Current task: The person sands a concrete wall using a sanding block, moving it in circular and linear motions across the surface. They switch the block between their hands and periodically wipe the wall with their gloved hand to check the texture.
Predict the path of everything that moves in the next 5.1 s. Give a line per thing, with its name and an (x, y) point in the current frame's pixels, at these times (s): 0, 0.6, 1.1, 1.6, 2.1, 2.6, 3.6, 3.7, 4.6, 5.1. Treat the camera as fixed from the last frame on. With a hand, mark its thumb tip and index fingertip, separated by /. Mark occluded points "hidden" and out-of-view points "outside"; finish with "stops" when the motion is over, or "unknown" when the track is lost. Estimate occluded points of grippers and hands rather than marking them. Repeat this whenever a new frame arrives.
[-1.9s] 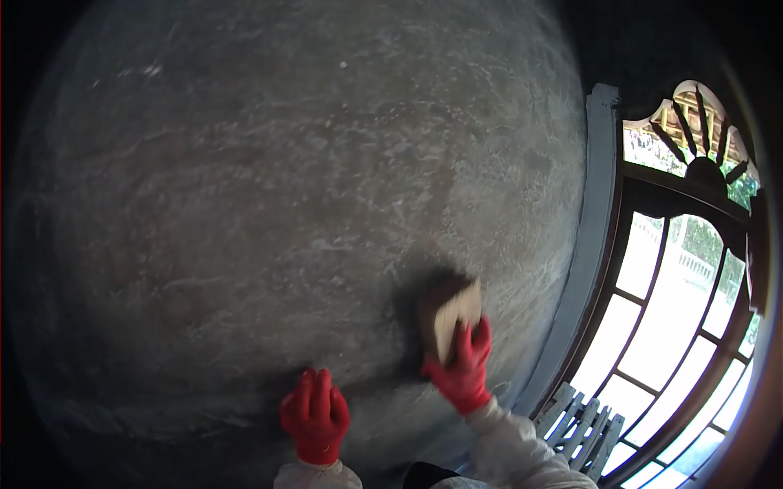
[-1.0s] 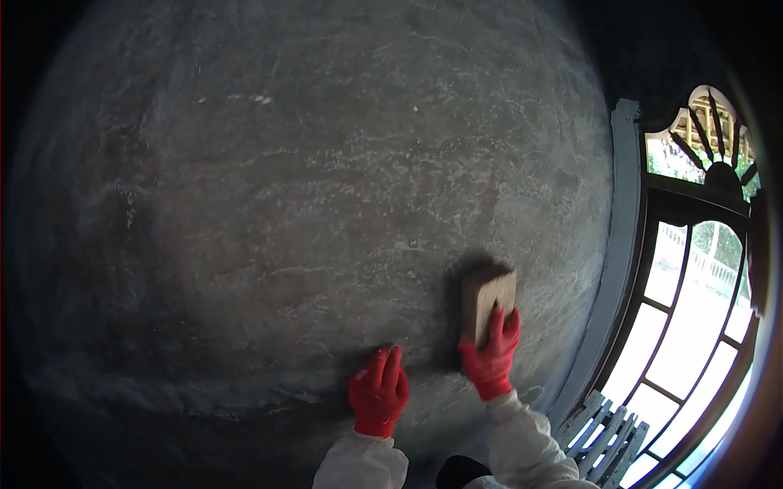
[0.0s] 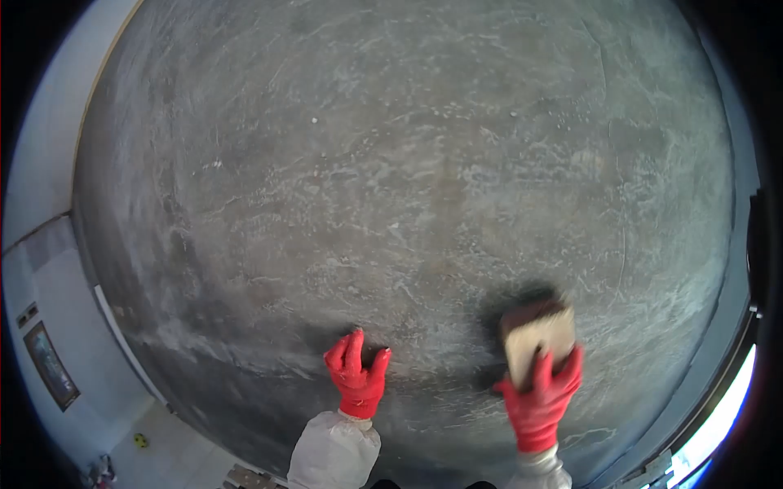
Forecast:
wooden sanding block: (538, 345) (569, 319) (537, 382) (501, 391) (464, 406) (464, 360) (460, 302) (471, 290) (487, 414) (495, 367)
left hand: (387, 348)/(359, 330) (383, 348)/(355, 327) (388, 349)/(359, 329) (357, 356)/(327, 336) (361, 354)/(329, 335) (360, 353)/(332, 335) stops
right hand: (506, 379)/(546, 343) (539, 357)/(581, 317) (523, 396)/(546, 383) (489, 406)/(504, 388) (463, 422)/(460, 410) (459, 378)/(463, 362) (453, 333)/(463, 291) (460, 327)/(478, 284) (473, 427)/(490, 415) (472, 388)/(497, 370)

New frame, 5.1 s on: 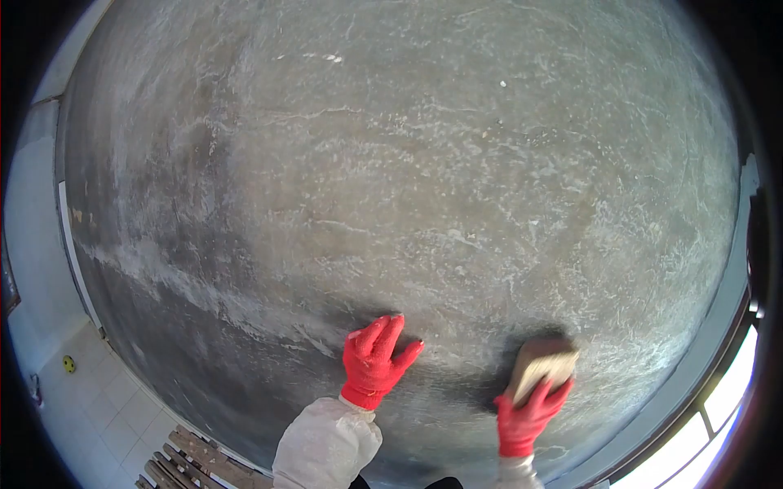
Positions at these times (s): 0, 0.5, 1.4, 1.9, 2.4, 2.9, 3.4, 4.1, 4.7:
wooden sanding block: (541, 372) (583, 307) (512, 404) (541, 377) (621, 310) (617, 343) (578, 397) (581, 377) (549, 378)
left hand: (416, 342)/(398, 319) (416, 341)/(399, 316) (414, 344)/(397, 318) (410, 342)/(396, 316) (398, 338)/(388, 311) (422, 343)/(404, 316) (437, 340)/(425, 319) (445, 344)/(441, 324) (450, 345)/(444, 322)
right hand: (505, 388)/(553, 374) (549, 330)/(604, 300) (484, 422)/(518, 407) (498, 395)/(550, 379) (586, 326)/(636, 304) (581, 368)/(628, 343) (542, 414)/(588, 399) (549, 389)/(595, 375) (524, 393)/(563, 376)

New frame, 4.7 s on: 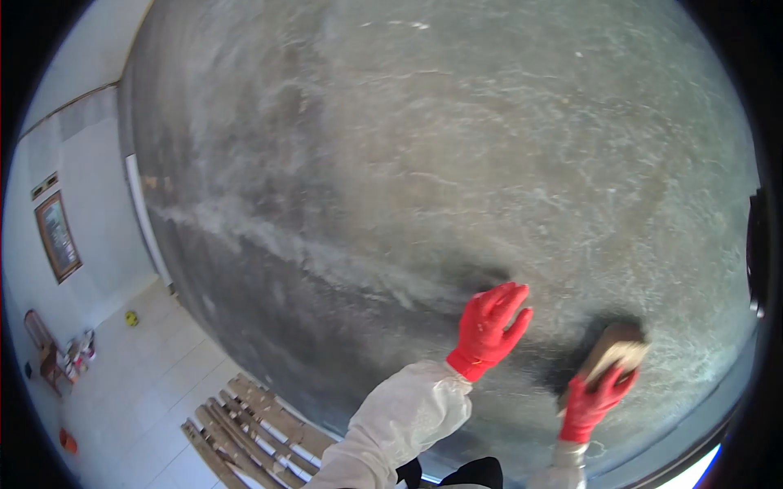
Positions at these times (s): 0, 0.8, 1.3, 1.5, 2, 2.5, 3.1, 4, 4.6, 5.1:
wooden sanding block: (609, 359) (643, 299) (601, 349) (641, 301) (617, 330) (567, 380) (556, 394) (647, 291) (667, 323) (624, 388)
left hand: (524, 307)/(523, 283) (497, 283)/(491, 257) (497, 283)/(492, 258) (498, 284)/(493, 259) (497, 282)/(491, 257) (497, 281)/(493, 258) (497, 283)/(493, 258) (496, 282)/(492, 256) (521, 297)/(520, 268) (517, 300)/(510, 270)
right hand: (584, 373)/(623, 359) (634, 300)/(670, 283) (576, 360)/(612, 346) (621, 311)/(665, 288) (599, 336)/(638, 321) (534, 393)/(571, 379) (523, 404)/(561, 394) (630, 299)/(673, 277) (640, 333)/(682, 310) (587, 398)/(632, 389)

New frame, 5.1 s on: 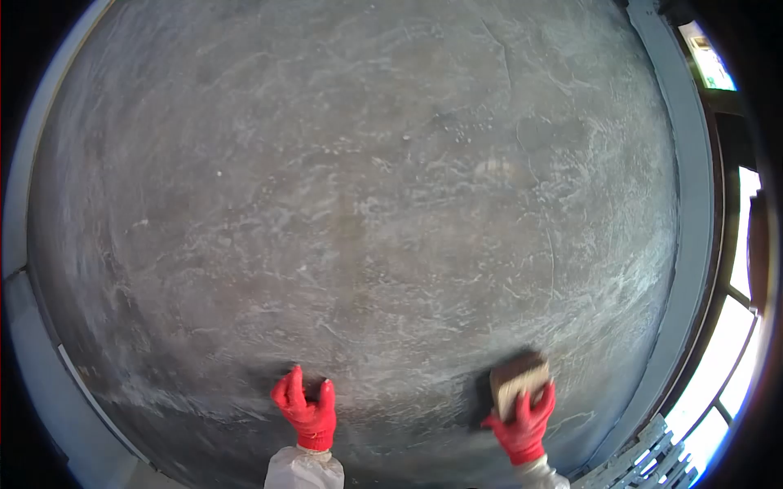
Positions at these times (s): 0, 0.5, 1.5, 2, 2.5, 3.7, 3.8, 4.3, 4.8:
wooden sanding block: (520, 386) (535, 394) (514, 319) (460, 336) (457, 405) (568, 359) (621, 321) (637, 305) (583, 325)
left hand: (328, 381)/(297, 365) (321, 383)/(292, 367) (325, 379)/(298, 365) (320, 381)/(303, 369) (316, 384)/(298, 372) (389, 387)/(365, 373) (416, 384)/(396, 371) (424, 376)/(395, 357) (427, 376)/(399, 351)
right hand: (486, 414)/(523, 387) (502, 420)/(538, 397) (499, 332)/(535, 294) (451, 338)/(483, 302) (444, 425)/(460, 406) (535, 394)/(577, 359) (596, 333)/(636, 304) (608, 329)/(644, 295) (574, 352)/(591, 314)

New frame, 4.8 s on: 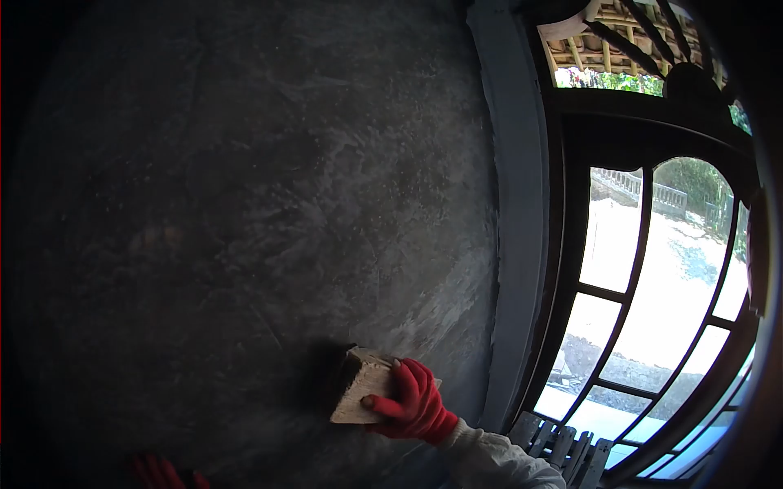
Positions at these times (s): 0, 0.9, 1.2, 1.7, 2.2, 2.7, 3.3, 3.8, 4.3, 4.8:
wooden sanding block: (367, 389) (485, 330) (484, 185) (470, 355) (418, 352) (227, 383) (211, 391) (221, 413) (259, 460) outside
left hand: (197, 472)/(159, 450) (200, 473)/(164, 452) (204, 470)/(167, 450) (201, 471)/(167, 453) (203, 474)/(178, 460) outside/(132, 484) (134, 487)/(111, 475) stops
right hand: (370, 413)/(368, 384) (480, 331)/(503, 305) (475, 175)/(498, 144) (463, 354)/(489, 330) (397, 374)/(433, 339) (227, 389)/(216, 347) (215, 402)/(202, 362) (216, 418)/(227, 375) (258, 468)/(269, 444) outside/(274, 488)

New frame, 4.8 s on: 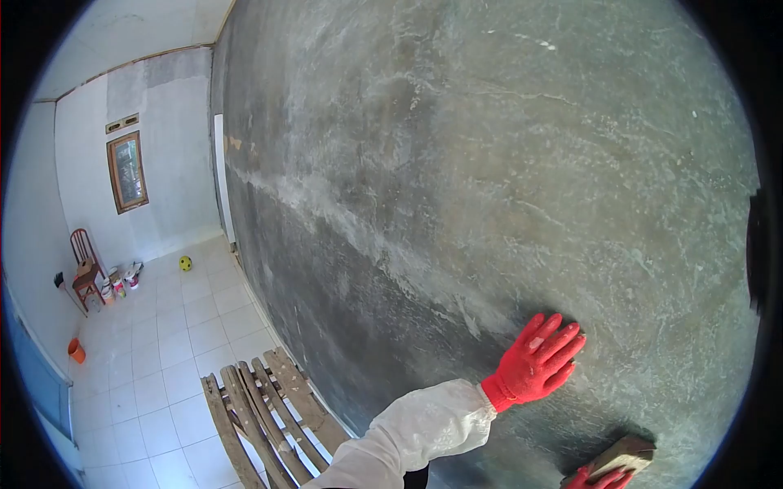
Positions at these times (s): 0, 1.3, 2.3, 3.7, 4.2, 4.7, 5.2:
wooden sanding block: (615, 462) (618, 461) (678, 409) (629, 436) (707, 381) (696, 360) (598, 441)
right hand: (585, 463)/(628, 464) (599, 455)/(641, 458) (669, 404)/(707, 400) (597, 439)/(636, 440) (679, 391)/(728, 372) (671, 363)/(724, 337) (568, 442)/(612, 438)

